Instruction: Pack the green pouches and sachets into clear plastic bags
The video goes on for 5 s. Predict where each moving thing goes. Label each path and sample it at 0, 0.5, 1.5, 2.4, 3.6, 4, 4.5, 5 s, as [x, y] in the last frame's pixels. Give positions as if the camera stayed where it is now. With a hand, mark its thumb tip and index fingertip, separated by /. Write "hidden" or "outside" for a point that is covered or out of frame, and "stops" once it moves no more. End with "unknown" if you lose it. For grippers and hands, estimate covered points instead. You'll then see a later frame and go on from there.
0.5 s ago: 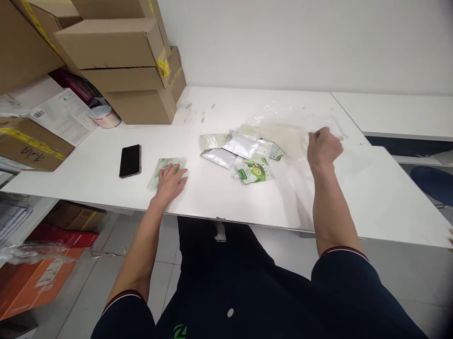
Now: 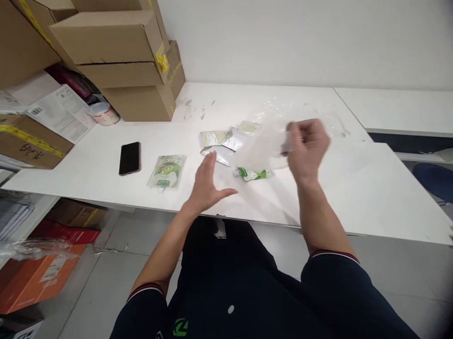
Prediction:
green spouted pouch: [255, 172] [255, 172] [254, 170] [222, 199] [212, 180] [213, 182] [216, 197] [212, 178]
clear plastic bag: [262, 146] [218, 181] [216, 181] [211, 182] [210, 172] [211, 173] [214, 185] [213, 177]
left hand: [235, 189]/[217, 152] [205, 158]/[200, 152] [215, 227]/[215, 210] [207, 217]/[198, 211] [194, 172]/[194, 174] [197, 173]/[193, 167] [207, 214]/[207, 195] [197, 181]/[194, 181]
right hand: [292, 121]/[292, 132] [239, 176]/[242, 180] [254, 180]/[250, 165] [227, 209]/[216, 193] [220, 168]/[228, 174] [224, 192]/[215, 177] [237, 197]/[225, 192] [231, 171]/[231, 177]

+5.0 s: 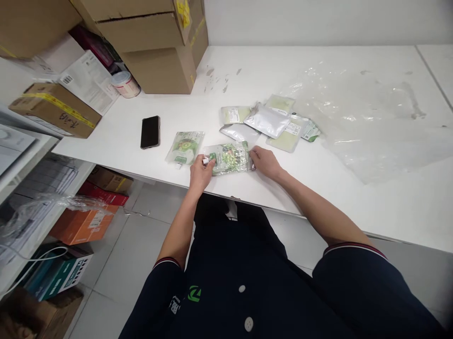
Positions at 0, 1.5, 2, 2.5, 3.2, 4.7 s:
green spouted pouch: [229, 158] [230, 163] [232, 164] [226, 165] [217, 167] [208, 151]
clear plastic bag: [230, 157] [232, 160] [233, 161] [226, 163] [217, 167] [208, 151]
left hand: [213, 159]/[210, 159] [230, 141]/[233, 131] [229, 140]/[233, 132] [223, 141]/[225, 136] [214, 144]/[213, 145] [226, 149]/[223, 136]
right hand: [251, 152]/[250, 158] [253, 139]/[255, 134] [244, 146]/[242, 136] [240, 147]/[238, 134] [229, 149]/[230, 154] [438, 80]/[409, 86]

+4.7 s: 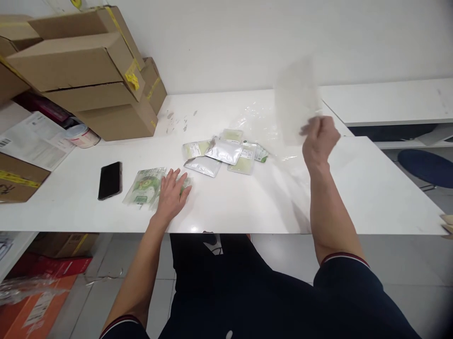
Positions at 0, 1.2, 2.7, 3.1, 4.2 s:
silver-backed sachet: [225, 151] [225, 151] [223, 153] [216, 178] [204, 219]
clear plastic bag: [297, 102] [218, 191] [202, 191] [199, 193] [195, 199]
left hand: [190, 186]/[187, 174] [211, 191]/[200, 183] [202, 233]/[207, 223] [194, 236]/[200, 232] [194, 241]/[197, 239]
right hand: [317, 118]/[306, 121] [239, 185]/[239, 180] [228, 163]/[226, 154] [230, 179]/[219, 169] [219, 230]/[208, 218]

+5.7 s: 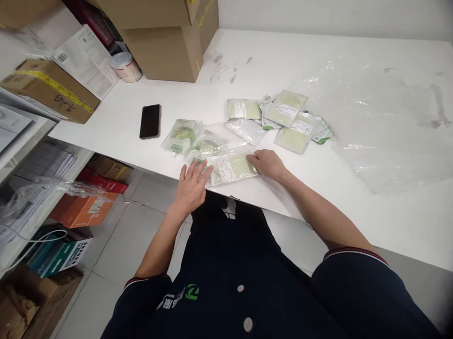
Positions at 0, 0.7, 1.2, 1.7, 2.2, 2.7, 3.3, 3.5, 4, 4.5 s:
silver-backed sachet: [233, 168] [246, 182] [241, 160] [252, 173] [254, 181] [256, 181] [258, 176] [258, 177] [233, 154] hidden
clear plastic bag: [230, 160] [250, 172] [241, 159] [252, 172] [257, 175] [258, 173] [259, 174] [258, 177] [233, 154] hidden
left hand: [201, 184]/[213, 167] [223, 190]/[229, 183] [222, 161]/[204, 144] [236, 179]/[232, 177] [252, 160]/[242, 160] [258, 153]/[253, 147] [259, 151]/[258, 141] [256, 152]/[252, 152] [232, 132]/[228, 134] unknown
right hand: [249, 155]/[256, 165] [285, 197]/[278, 161] [266, 160]/[268, 168] [272, 162]/[276, 149] [263, 178]/[258, 170] [267, 175]/[266, 165] [273, 159]/[273, 148] [273, 159]/[276, 159] [256, 142]/[260, 141] [289, 159]/[287, 160]

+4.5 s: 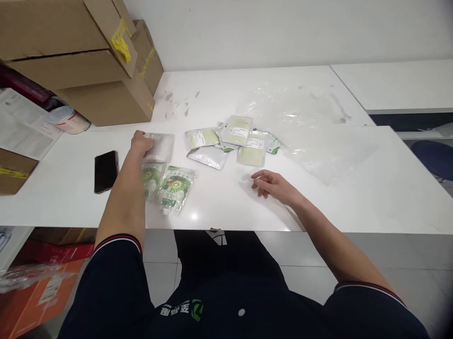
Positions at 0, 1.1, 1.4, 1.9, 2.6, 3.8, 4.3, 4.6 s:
pale green labelled sachet: [253, 149] [253, 149] [253, 149] [253, 149] [278, 140] [234, 201] [233, 205] [232, 206]
clear plastic bag: hidden [283, 155] [234, 194] [220, 190] [226, 195] [230, 195] [227, 192] [227, 192]
right hand: [253, 179]/[253, 178] [319, 155]/[321, 158] [261, 191]/[262, 188] [247, 166]/[250, 162] [303, 148]/[293, 145] [242, 187]/[236, 182] [253, 217]/[245, 214] [251, 210]/[248, 212]

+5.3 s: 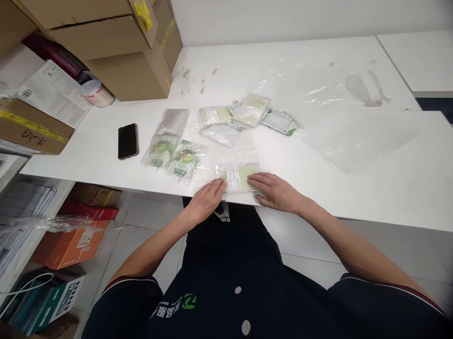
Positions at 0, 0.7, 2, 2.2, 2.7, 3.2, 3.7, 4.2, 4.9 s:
pale green labelled sachet: [237, 178] [235, 157] [239, 160] [243, 168] [236, 169] [242, 174] [245, 174] [239, 170] [185, 140]
clear plastic bag: [232, 166] [234, 154] [235, 161] [236, 166] [231, 165] [237, 163] [243, 171] [239, 172] [184, 141]
left hand: [214, 193]/[227, 184] [213, 150]/[217, 148] [223, 156]/[224, 154] [235, 180]/[236, 169] [220, 172]/[219, 164] [231, 151]/[232, 147] [236, 157]/[232, 144] [234, 158]/[229, 155] [180, 133]/[176, 128]
right hand: [256, 196]/[246, 182] [249, 149]/[250, 147] [255, 161]/[256, 157] [260, 173]/[262, 160] [239, 175]/[239, 162] [249, 160]/[246, 151] [243, 155]/[240, 141] [238, 150]/[244, 149] [270, 143]/[271, 147]

